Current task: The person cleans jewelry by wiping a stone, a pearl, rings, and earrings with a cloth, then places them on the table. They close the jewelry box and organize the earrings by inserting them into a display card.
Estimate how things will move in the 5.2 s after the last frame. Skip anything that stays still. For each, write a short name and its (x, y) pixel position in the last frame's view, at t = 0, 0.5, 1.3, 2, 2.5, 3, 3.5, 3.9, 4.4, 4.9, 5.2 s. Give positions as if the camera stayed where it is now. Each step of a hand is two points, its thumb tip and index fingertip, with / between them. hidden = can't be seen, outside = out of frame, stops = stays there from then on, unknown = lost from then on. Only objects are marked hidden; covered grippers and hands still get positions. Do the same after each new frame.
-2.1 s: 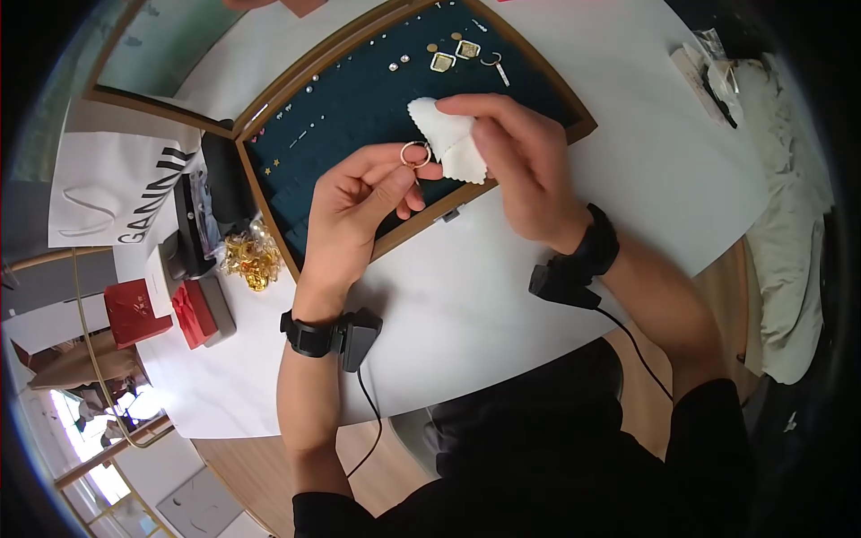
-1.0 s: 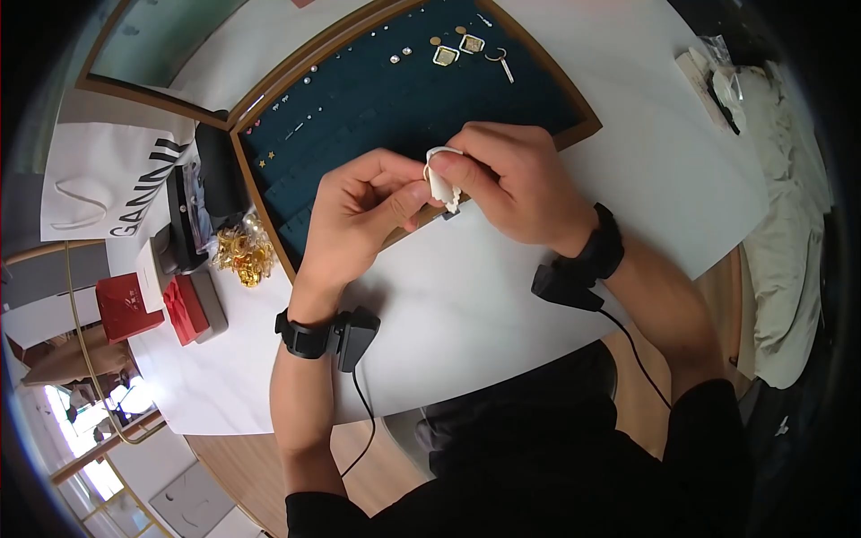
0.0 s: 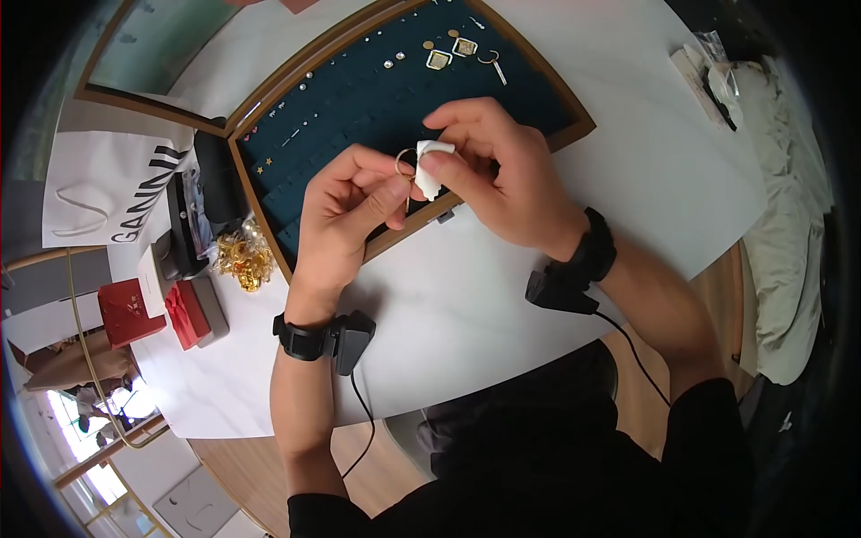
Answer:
white polishing cloth: (429, 168) (440, 176) (438, 158) (413, 185) (423, 190) (418, 160) (436, 187) (432, 180) (430, 180) stops
hoop earring with dangling bars: (406, 165) (406, 181) (417, 174) (400, 164) (384, 162) (376, 157) (408, 177) (291, 168) (226, 249) hidden hidden
left hand: (405, 185)/(405, 175) (411, 195)/(417, 185) (416, 190)/(425, 175) (396, 181)/(404, 164) (368, 163)/(375, 162) (354, 156)/(363, 154) (392, 182)/(388, 176) (252, 165)/(257, 163) (210, 236)/(212, 238) (212, 232)/(210, 239) (212, 225)/(205, 231)
right hand: (431, 160)/(436, 154) (425, 182)/(437, 168) (441, 148)/(450, 145) (428, 174)/(423, 161) (422, 180)/(438, 174) (427, 161)/(435, 151) (417, 197)/(428, 186) (422, 183)/(433, 179) (419, 186)/(433, 181) (422, 188)/(435, 184) (420, 190)/(441, 191)

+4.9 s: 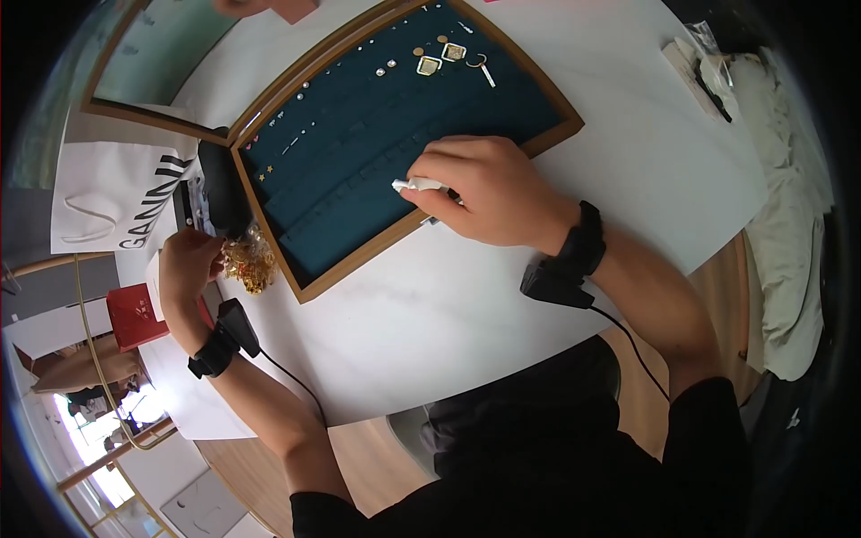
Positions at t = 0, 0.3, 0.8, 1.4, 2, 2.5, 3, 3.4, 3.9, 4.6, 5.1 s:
white polishing cloth: (421, 184) (415, 186) (409, 190) (407, 185) (405, 185) (406, 186) (412, 185) (425, 179) (435, 170) (418, 182) (418, 183)
hoop earring with dangling bars: (480, 66) (480, 66) (480, 66) (478, 64) (477, 57) (477, 56) (420, 77) (408, 114) (394, 161) (392, 162) (378, 161)
left hand: (217, 237)/(215, 244) (217, 231)/(211, 237) (472, 86)/(470, 64) (469, 58)/(462, 51) (472, 56)/(463, 50) (470, 59)/(464, 51) (414, 71)/(411, 65) (389, 177)/(393, 161) (384, 178)/(382, 159) (375, 174)/(373, 160) (361, 164)/(352, 140)
right hand: (413, 191)/(426, 187) (410, 193)/(432, 193) (416, 199)/(427, 187) (419, 194)/(434, 189) (418, 194)/(432, 190) (416, 195)/(430, 187) (415, 193)/(428, 186) (415, 190)/(423, 164) (405, 187)/(414, 145) (422, 146)/(418, 135) (444, 176)/(436, 165)

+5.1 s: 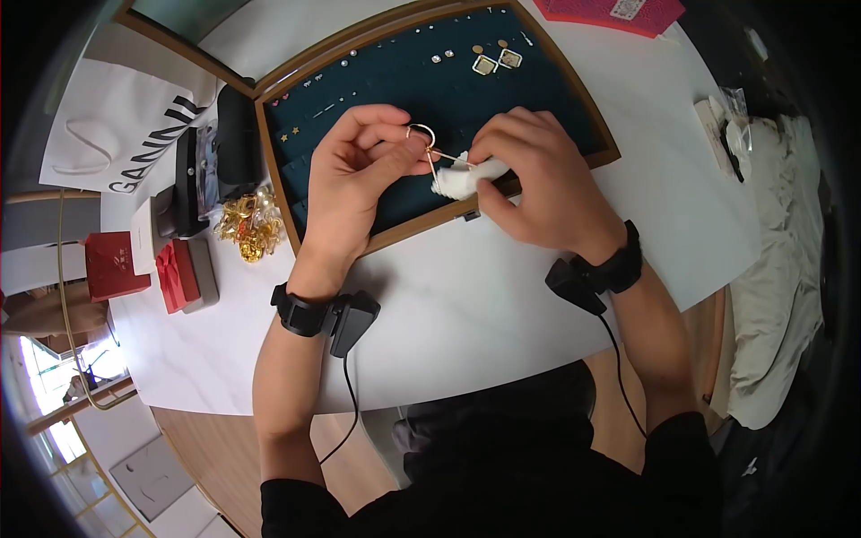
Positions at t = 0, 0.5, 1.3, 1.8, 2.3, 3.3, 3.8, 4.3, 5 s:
white polishing cloth: (464, 176) (498, 108) (454, 185) (458, 195) (451, 180) (444, 190) (447, 190) (475, 171) (459, 181)
hoop earring with dangling bars: (426, 145) (430, 149) (438, 149) (435, 146) (431, 145) (439, 147) (426, 149) (408, 134) (450, 178)
left hand: (413, 144)/(408, 117) (415, 147)/(422, 120) (424, 157)/(421, 132) (422, 154)/(419, 130) (429, 162)/(426, 133) (429, 167)/(422, 138) (412, 153)/(404, 128) (386, 136)/(380, 106) (443, 179)/(441, 143)
right hand: (491, 175)/(487, 163) (512, 116)/(522, 116) (466, 161)/(468, 145) (488, 192)/(484, 187) (467, 168)/(468, 155) (455, 179)/(481, 189) (456, 179)/(484, 187) (485, 154)/(501, 170) (463, 169)/(474, 168)

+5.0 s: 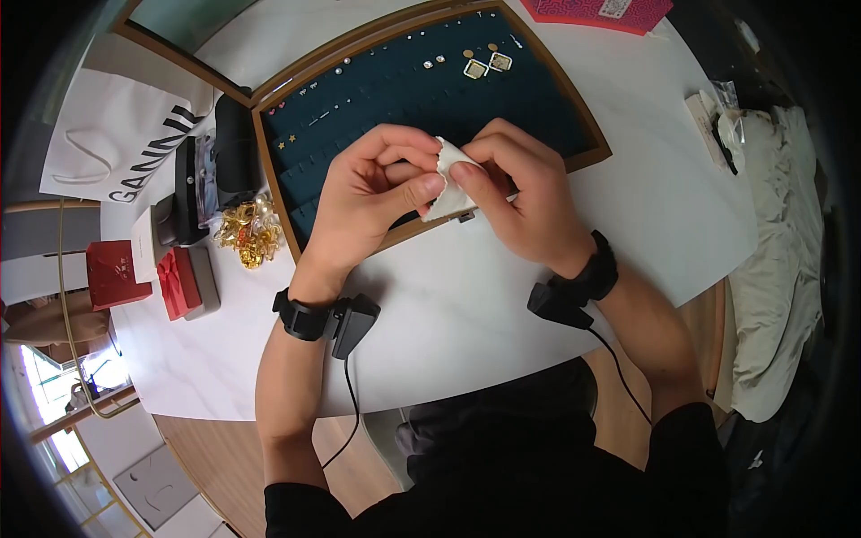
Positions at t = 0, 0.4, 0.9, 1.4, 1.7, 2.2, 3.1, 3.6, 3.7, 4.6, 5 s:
left hand: (436, 182)/(434, 146) (444, 202)/(447, 181) (436, 179)/(442, 166) (444, 187)/(449, 171) (447, 199)/(451, 180) (440, 192)/(449, 174) (432, 183)/(437, 176) (214, 214)/(219, 206) (212, 218)/(213, 213) (213, 218)/(211, 210) (220, 217)/(216, 215)
right hand: (455, 171)/(466, 170) (461, 163)/(478, 176) (458, 170)/(472, 177) (453, 173)/(450, 147) (451, 170)/(460, 144) (460, 162)/(474, 167) (461, 161)/(471, 164) (459, 161)/(472, 166) (460, 160)/(471, 166) (461, 168)/(471, 172) (458, 167)/(473, 174)

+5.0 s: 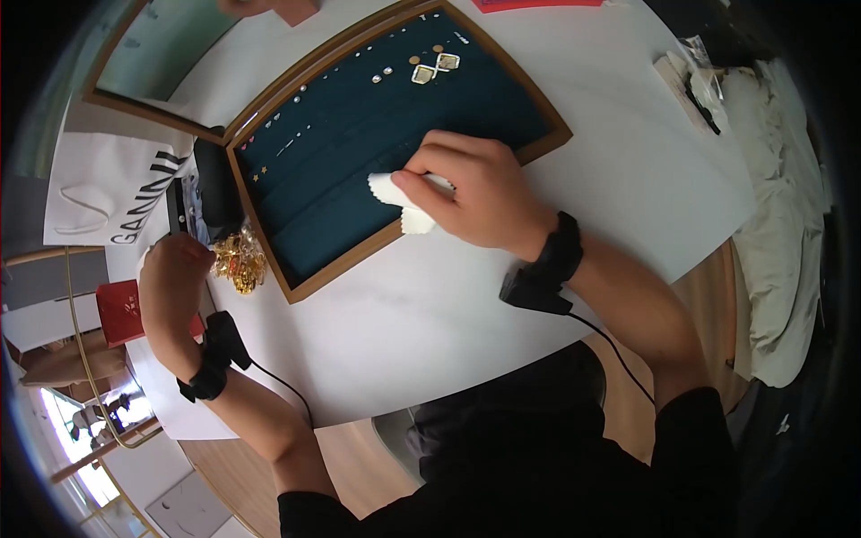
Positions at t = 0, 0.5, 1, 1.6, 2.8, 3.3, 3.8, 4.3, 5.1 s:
white polishing cloth: (404, 199) (402, 190) (405, 183) (403, 183) (400, 148) (382, 192) (396, 191) (402, 158) (408, 199)
gold square drop earring: (422, 74) (422, 74) (422, 74) (414, 68) (385, 175) (385, 173) (386, 170) (386, 168) (387, 182)
left hand: (208, 252)/(204, 250) (387, 82)/(383, 62) (415, 58)/(405, 51) (404, 50)/(397, 51) (367, 168)/(369, 153) (368, 168)/(371, 156) (377, 178)/(381, 163) (363, 171)/(369, 156) (375, 179)/(379, 165)
right hand: (405, 177)/(422, 181) (414, 175)/(437, 182) (416, 175)/(443, 187) (417, 178)/(437, 184) (416, 144)/(417, 129) (390, 186)/(401, 169) (399, 173)/(406, 170) (416, 143)/(414, 134) (395, 178)/(401, 168)

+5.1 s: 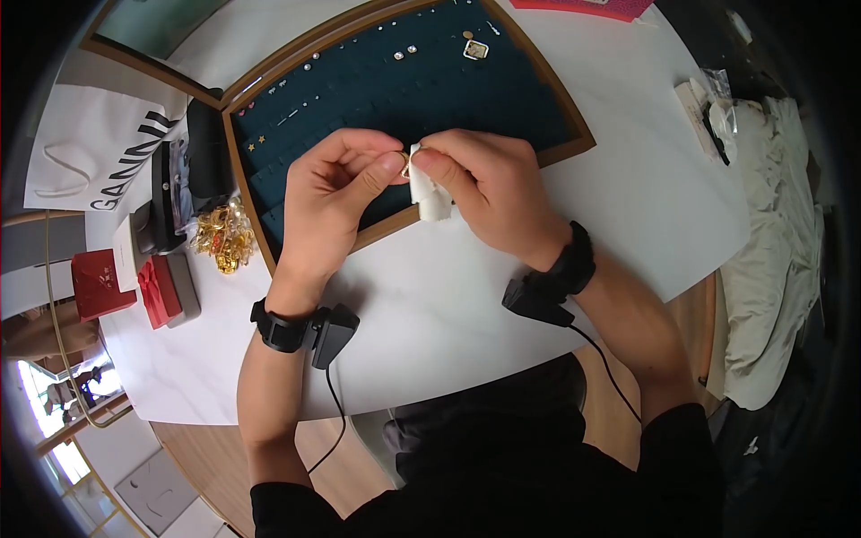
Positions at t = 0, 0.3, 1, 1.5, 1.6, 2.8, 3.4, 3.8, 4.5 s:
white polishing cloth: (428, 188) (429, 184) (426, 165) (435, 178) (438, 179) (429, 172) (423, 174) (417, 185) (413, 195)
gold square drop earring: (406, 167) (404, 162) (408, 181) (423, 197) (426, 198) (398, 180) (385, 201) hidden hidden
left hand: (393, 161)/(398, 146) (385, 155)/(390, 140) (398, 164)/(397, 139) (420, 186)/(418, 148) (422, 189)/(420, 147) (390, 162)/(386, 138) (381, 180)/(382, 148) (204, 225)/(214, 197) (290, 149)/(297, 125)
right hand: (417, 163)/(423, 153) (420, 155)/(426, 151) (425, 154)/(425, 142) (425, 157)/(440, 154) (428, 154)/(439, 153) (423, 169)/(417, 153) (425, 168)/(437, 165) (421, 177)/(433, 171) (417, 176)/(434, 175)

